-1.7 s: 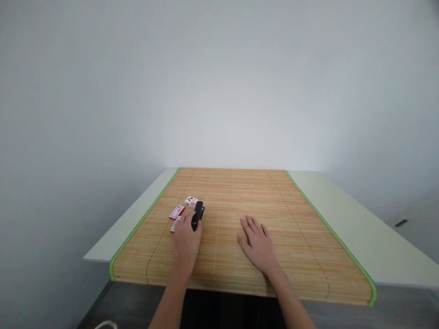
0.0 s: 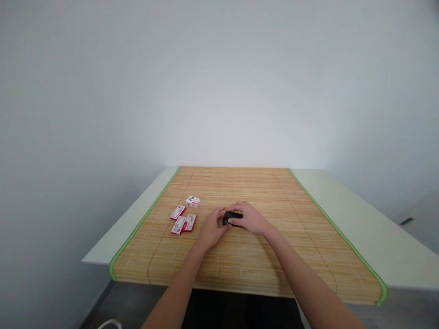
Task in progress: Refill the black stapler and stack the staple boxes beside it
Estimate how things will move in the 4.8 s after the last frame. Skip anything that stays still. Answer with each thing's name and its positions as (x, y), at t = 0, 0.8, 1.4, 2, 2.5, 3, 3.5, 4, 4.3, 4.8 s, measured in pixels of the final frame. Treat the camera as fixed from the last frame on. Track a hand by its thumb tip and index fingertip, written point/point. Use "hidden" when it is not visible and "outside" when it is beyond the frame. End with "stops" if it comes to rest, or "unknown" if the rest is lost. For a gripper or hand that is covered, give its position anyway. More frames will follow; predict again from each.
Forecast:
black stapler: (234, 218) (250, 220) stops
red and white staple box: (189, 222) (189, 222) (189, 222) (191, 221) (229, 242) (235, 243) (241, 244) (245, 244) (245, 244) (234, 244)
left hand: (229, 227)/(227, 208) (230, 227)/(228, 211) (227, 225)/(226, 208) (194, 222)/(188, 216) (233, 249)/(235, 239) (227, 254)/(227, 239) (233, 253)/(233, 239) (223, 251)/(224, 239) stops
right hand: (229, 222)/(227, 214) (276, 218)/(273, 210) (275, 223)/(270, 214) (281, 229)/(281, 217) (280, 230)/(280, 218) (280, 246)/(276, 243) (251, 252)/(248, 241) (260, 252)/(255, 241) (262, 252)/(257, 238) (237, 246)/(235, 244)

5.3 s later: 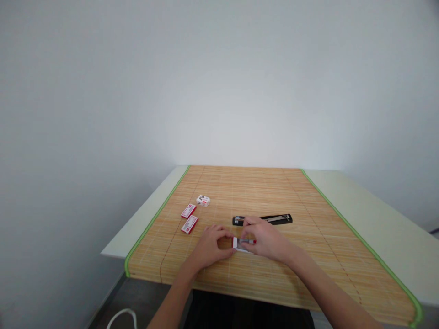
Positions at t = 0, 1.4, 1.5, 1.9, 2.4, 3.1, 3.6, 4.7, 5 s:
red and white staple box: (244, 246) (253, 246) stops
silver strip of staples: (246, 241) (261, 244) (262, 245) (263, 243) (265, 245) (257, 246) (256, 247) (246, 223) (246, 223)
left hand: (235, 252)/(235, 239) (236, 252)/(235, 239) (236, 251)/(235, 240) (235, 251)/(235, 239) (236, 251)/(234, 240) (245, 254)/(244, 239) (248, 255)/(244, 239) (241, 231)/(241, 222) (241, 231)/(240, 222)
right hand: (245, 244)/(245, 242) (267, 247)/(266, 246) (268, 248)/(267, 247) (265, 249)/(263, 246) (267, 249)/(267, 247) (258, 252)/(259, 251) (256, 250)/(257, 250) (246, 224)/(247, 224) (247, 225)/(249, 225)

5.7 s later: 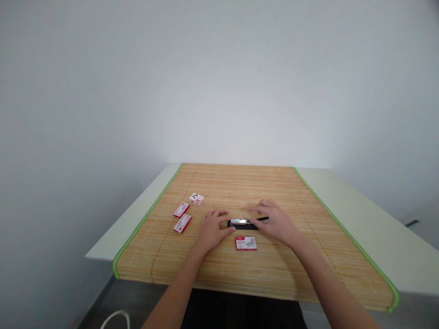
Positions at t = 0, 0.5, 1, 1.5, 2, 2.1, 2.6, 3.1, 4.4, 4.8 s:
black stapler: (255, 224) (258, 222) (240, 219) (247, 224) (262, 232) (262, 232) (261, 232) (260, 232) (258, 232) (257, 232)
red and white staple box: (246, 243) (246, 243) (246, 243) (246, 243) (246, 243) (246, 243) (237, 238) (239, 240) (242, 240) (247, 241)
left hand: (235, 229)/(234, 220) (235, 229)/(234, 220) (235, 228)/(234, 220) (234, 228)/(234, 218) (230, 218)/(233, 219) (229, 218)/(233, 222) (242, 251)/(242, 227) (240, 259)/(237, 224) (246, 257)/(240, 231) (252, 257)/(245, 233)
right hand: (255, 219)/(251, 212) (282, 221)/(279, 212) (235, 224)/(231, 218) (258, 231)/(255, 225) (263, 241)/(266, 220) (262, 244)/(267, 221) (261, 248)/(268, 222) (261, 249)/(266, 222) (258, 249)/(262, 222) (257, 250)/(260, 222)

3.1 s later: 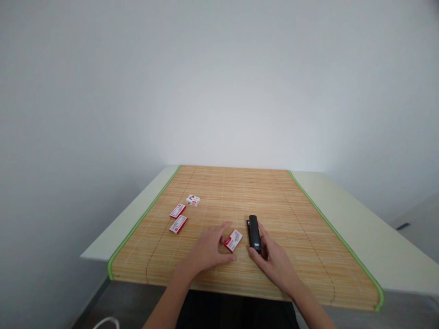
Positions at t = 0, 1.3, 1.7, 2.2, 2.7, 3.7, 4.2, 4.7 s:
red and white staple box: (178, 224) (178, 224) (178, 224) (178, 224) (178, 224) (198, 233) (232, 238) (240, 239)
left hand: (234, 259)/(232, 225) (240, 257)/(234, 232) (245, 257)/(239, 234) (244, 255)/(239, 232) (217, 237)/(212, 223) (199, 242)/(198, 222) (235, 251)/(233, 227) (241, 253)/(241, 229)

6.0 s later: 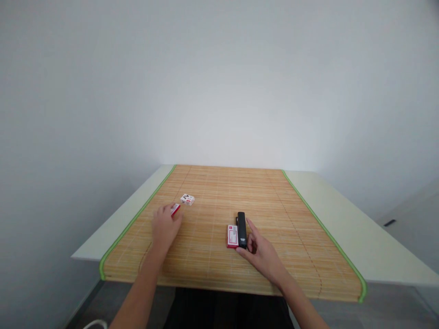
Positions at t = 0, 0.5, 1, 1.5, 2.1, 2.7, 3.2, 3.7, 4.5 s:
red and white staple box: (174, 209) (192, 224) (228, 229) (233, 233) stops
small white patterned box: (187, 199) (187, 199) (187, 199) (187, 199) (188, 198) (212, 211) (231, 215) stops
left hand: (184, 212)/(178, 205) (198, 234)/(195, 219) (229, 242)/(228, 220) (233, 247)/(234, 225) (194, 202)/(183, 192) (213, 217)/(211, 203) (227, 212)/(229, 208) (227, 216)/(231, 213) (239, 253)/(232, 224)

